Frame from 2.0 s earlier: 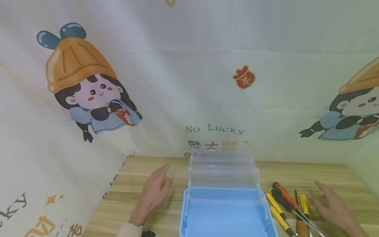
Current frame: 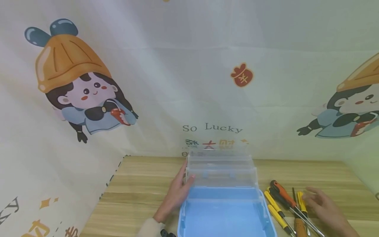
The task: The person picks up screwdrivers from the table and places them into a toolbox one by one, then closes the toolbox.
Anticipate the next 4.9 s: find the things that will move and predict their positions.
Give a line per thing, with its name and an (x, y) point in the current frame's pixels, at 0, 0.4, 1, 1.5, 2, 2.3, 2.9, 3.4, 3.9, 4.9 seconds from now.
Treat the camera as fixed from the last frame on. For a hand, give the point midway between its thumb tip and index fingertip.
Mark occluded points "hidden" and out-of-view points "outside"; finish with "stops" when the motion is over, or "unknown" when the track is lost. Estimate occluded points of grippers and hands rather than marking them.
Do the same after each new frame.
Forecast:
small yellow screwdriver with black collar: (303, 205) (302, 204) (303, 204) (304, 204) (304, 204) (305, 204) (305, 202) (307, 199) (309, 192) (301, 175)
right hand: (291, 186) (287, 188) (287, 189) (288, 188) (287, 188) (287, 187) (290, 186) (292, 183) (294, 177) (286, 163)

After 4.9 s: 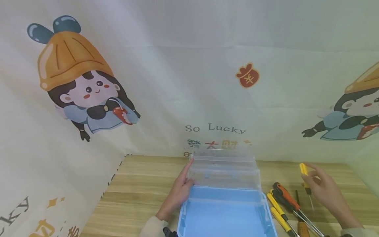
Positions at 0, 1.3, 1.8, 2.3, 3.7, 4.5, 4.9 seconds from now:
small yellow screwdriver with black collar: (306, 178) (280, 161) (272, 156) (267, 153) (245, 150) (238, 151) (234, 152)
right hand: (290, 165) (266, 151) (257, 148) (253, 147) (232, 146) (226, 147) (222, 148)

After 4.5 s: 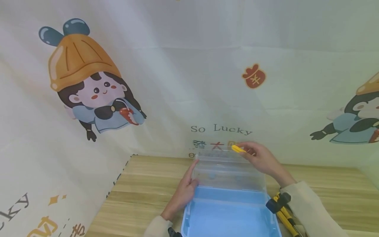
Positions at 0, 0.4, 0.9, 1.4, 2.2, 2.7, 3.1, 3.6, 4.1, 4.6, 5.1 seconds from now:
small yellow screwdriver with black collar: (243, 153) (240, 154) (234, 155) (232, 156) (229, 164) (229, 166) (228, 168) stops
right hand: (231, 148) (227, 150) (222, 151) (219, 153) (217, 160) (216, 163) (216, 163) (217, 164) (217, 163) (219, 162) (222, 161)

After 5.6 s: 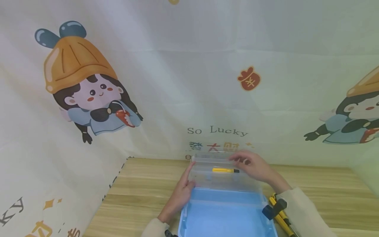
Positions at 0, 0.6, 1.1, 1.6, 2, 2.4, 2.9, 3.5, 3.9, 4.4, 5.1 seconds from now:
right hand: (224, 159) (238, 161) (252, 168) (259, 175) (262, 179) (263, 191) (265, 199) (270, 208) (272, 213) (270, 214) (270, 215)

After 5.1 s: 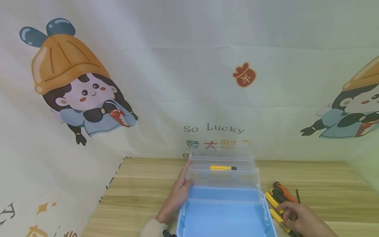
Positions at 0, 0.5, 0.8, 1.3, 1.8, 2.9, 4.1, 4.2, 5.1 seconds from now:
yellow screwdriver with black collar: (284, 225) (285, 225) (286, 223) (287, 220) (288, 218) (289, 204) (288, 192) (288, 192) (285, 184)
right hand: (267, 211) (268, 209) (270, 207) (272, 206) (274, 204) (274, 189) (272, 178) (271, 177) (268, 171)

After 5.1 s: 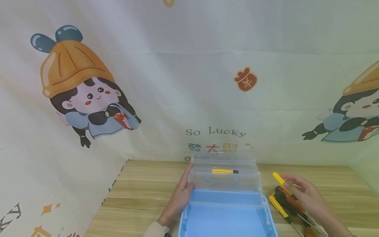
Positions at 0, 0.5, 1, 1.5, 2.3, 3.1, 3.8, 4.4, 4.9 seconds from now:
yellow screwdriver with black collar: (287, 188) (283, 184) (281, 181) (278, 178) (274, 172) (268, 168) (261, 166) (255, 164) (251, 162)
right hand: (270, 174) (267, 172) (265, 169) (263, 166) (258, 162) (253, 158) (246, 156) (241, 155) (237, 154)

